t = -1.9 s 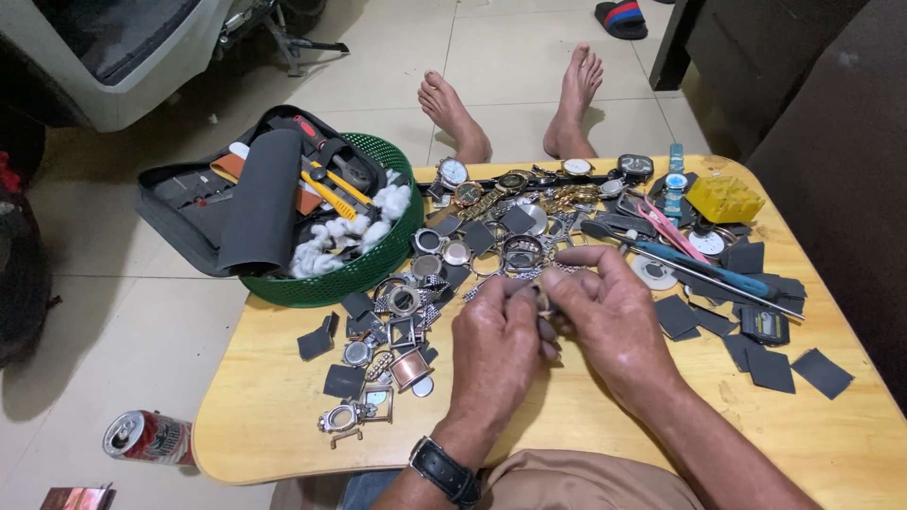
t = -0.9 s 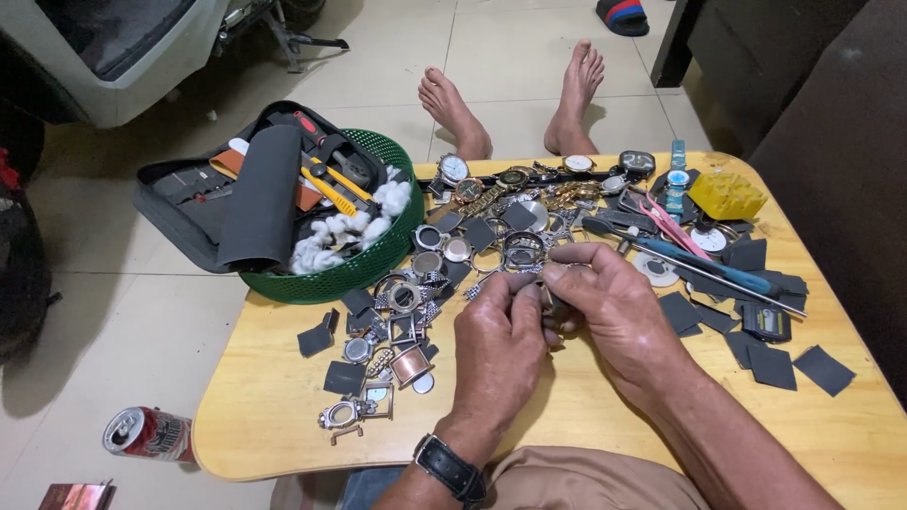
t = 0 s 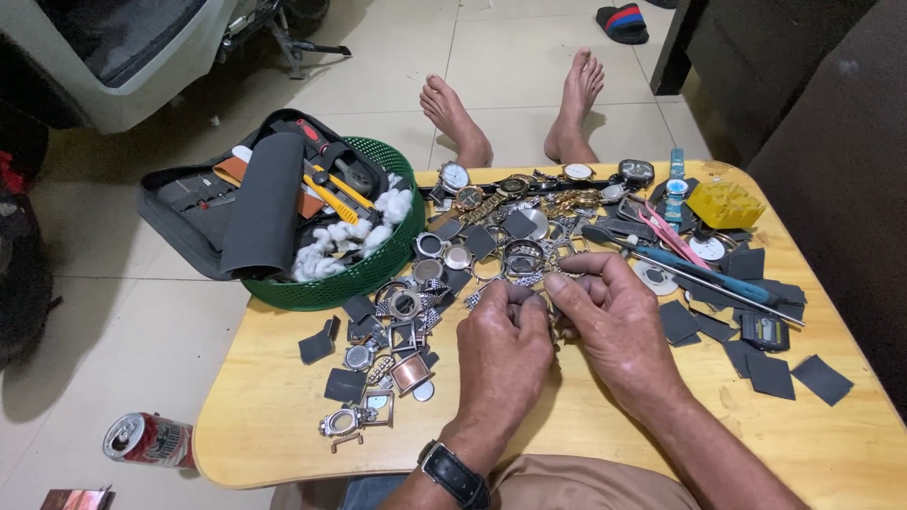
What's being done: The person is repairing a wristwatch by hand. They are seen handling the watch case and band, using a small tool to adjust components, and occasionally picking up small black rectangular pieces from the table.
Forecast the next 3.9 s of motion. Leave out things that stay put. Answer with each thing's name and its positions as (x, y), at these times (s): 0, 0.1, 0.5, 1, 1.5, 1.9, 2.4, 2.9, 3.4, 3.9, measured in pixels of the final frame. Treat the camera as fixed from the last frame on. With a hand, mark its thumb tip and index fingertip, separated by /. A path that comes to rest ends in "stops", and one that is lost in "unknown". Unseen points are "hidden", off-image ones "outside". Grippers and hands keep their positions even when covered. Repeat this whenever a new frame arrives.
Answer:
small metal watch case: (551, 309) (551, 308) (551, 308) (545, 301) (543, 304) (548, 306) (549, 306) (568, 318) (562, 314) (543, 315)
left hand: (536, 306)/(540, 310) (539, 308)/(543, 310) (537, 303)/(550, 294) (536, 297)/(540, 290) (534, 300)/(541, 289) (537, 302)/(545, 298) (536, 303)/(542, 296) (551, 315)/(537, 281) (539, 309)/(550, 320) (526, 299)/(531, 304)
right hand: (552, 286)/(559, 268) (554, 284)/(560, 272) (554, 285)/(562, 267) (553, 286)/(556, 266) (544, 293)/(542, 281) (552, 280)/(554, 262) (553, 287)/(544, 271) (551, 281)/(548, 281) (558, 277)/(559, 264) (551, 300)/(554, 268)

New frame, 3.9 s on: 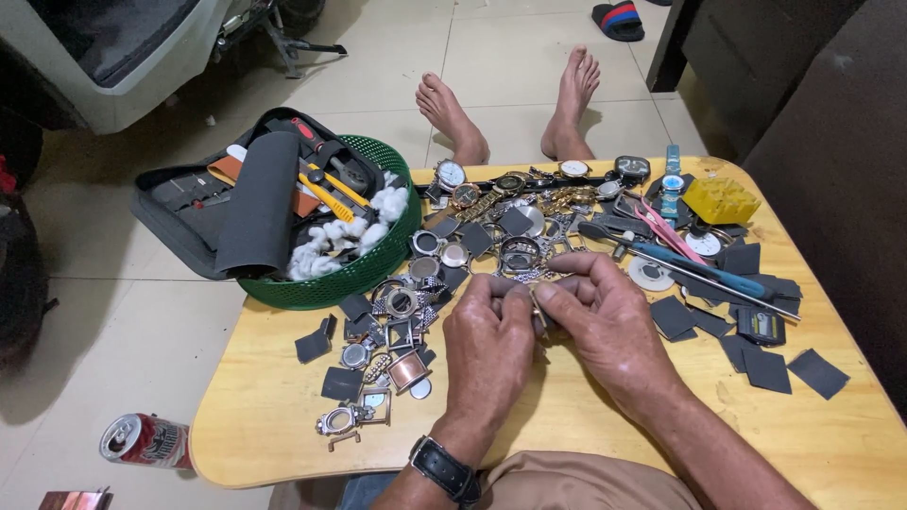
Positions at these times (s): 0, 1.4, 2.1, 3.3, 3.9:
right hand: (546, 296)/(550, 265) (544, 284)/(548, 258) (546, 276)/(548, 260) (541, 285)/(547, 255) (546, 278)/(546, 261)

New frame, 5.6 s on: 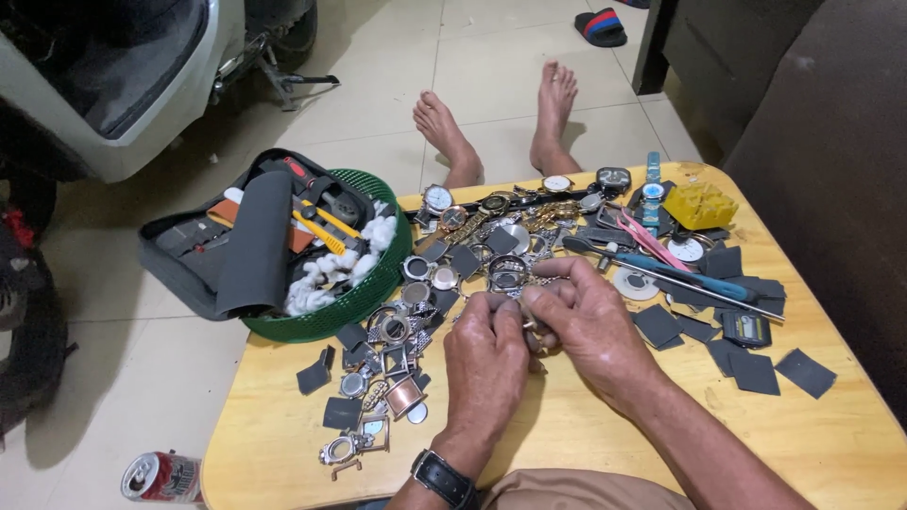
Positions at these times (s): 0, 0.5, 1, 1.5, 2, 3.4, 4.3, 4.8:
small metal watch case: (533, 330) (521, 331) (515, 328) (511, 336) (513, 326) (531, 305) (526, 298) (525, 298)
left hand: (512, 309)/(524, 313) (508, 318)/(522, 330) (499, 315)/(513, 329) (491, 319)/(508, 327) (492, 310)/(509, 319) (512, 286)/(528, 297) (508, 291)/(514, 277) (508, 288)/(521, 286)
right hand: (531, 299)/(533, 269) (520, 294)/(526, 278) (518, 297)/(519, 281) (510, 308)/(506, 284) (514, 293)/(521, 264) (535, 273)/(538, 259) (530, 278)/(529, 262) (527, 275)/(518, 265)

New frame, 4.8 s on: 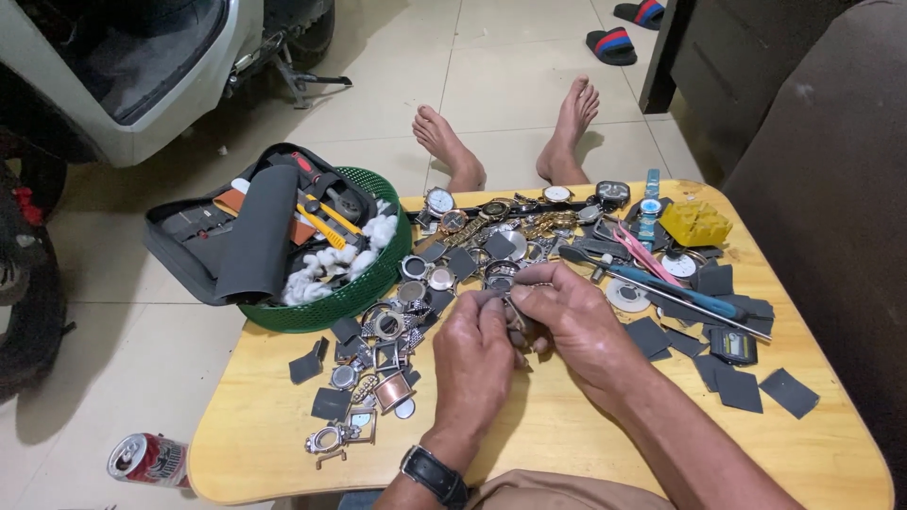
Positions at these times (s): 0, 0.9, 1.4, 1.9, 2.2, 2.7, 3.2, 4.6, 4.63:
right hand: (516, 294)/(509, 284) (523, 286)/(534, 273) (526, 291)/(534, 275) (528, 285)/(535, 273) (529, 284)/(537, 272) (524, 290)/(533, 271) (521, 301)/(523, 280) stops

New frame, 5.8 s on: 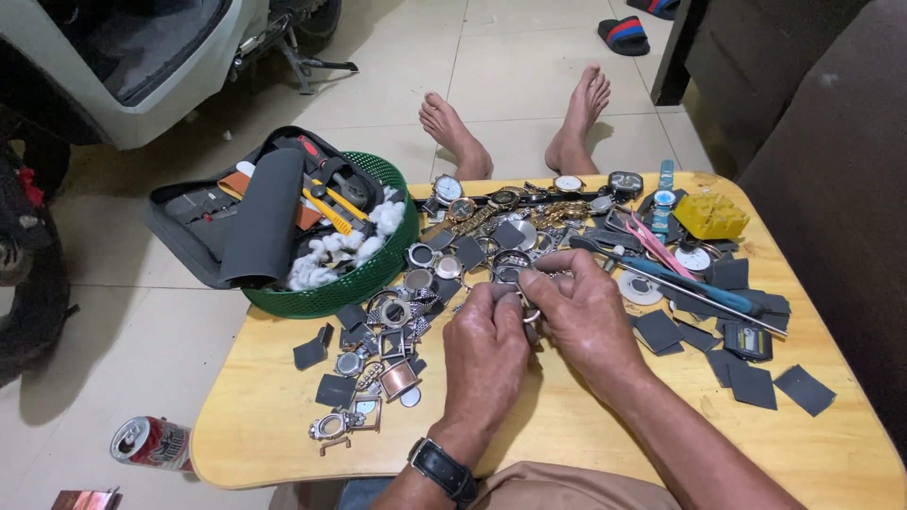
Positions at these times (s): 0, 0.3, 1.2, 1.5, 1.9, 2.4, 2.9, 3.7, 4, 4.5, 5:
left hand: (515, 301)/(526, 307) (525, 302)/(532, 311) (504, 293)/(523, 288) (505, 297)/(521, 292) (507, 299)/(521, 294) (497, 297)/(506, 286) (518, 301)/(534, 301) (513, 295)/(522, 302) (496, 292)/(510, 287) (512, 295)/(523, 299) (492, 293)/(507, 293)

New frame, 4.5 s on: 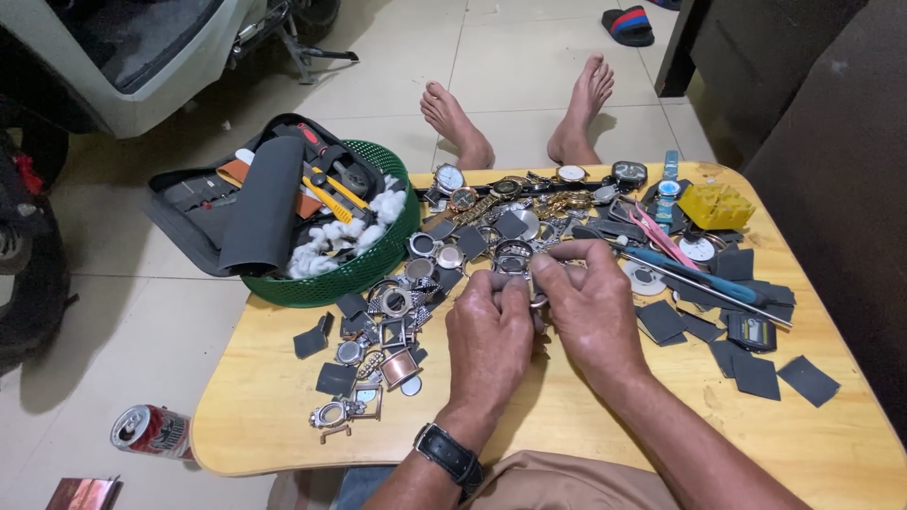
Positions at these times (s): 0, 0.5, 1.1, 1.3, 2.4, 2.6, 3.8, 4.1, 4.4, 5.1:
left hand: (515, 287)/(526, 291) (495, 284)/(510, 285) (502, 286)/(521, 288) (520, 291)/(534, 297) stops
right hand: (543, 264)/(554, 253) (523, 288)/(540, 267) (531, 281)/(547, 261) (533, 270)/(544, 258) (535, 262)/(546, 256) (532, 257)/(540, 255) (534, 274)/(551, 255) (539, 270)/(549, 258) (533, 274)/(545, 260) (538, 262)/(544, 255)

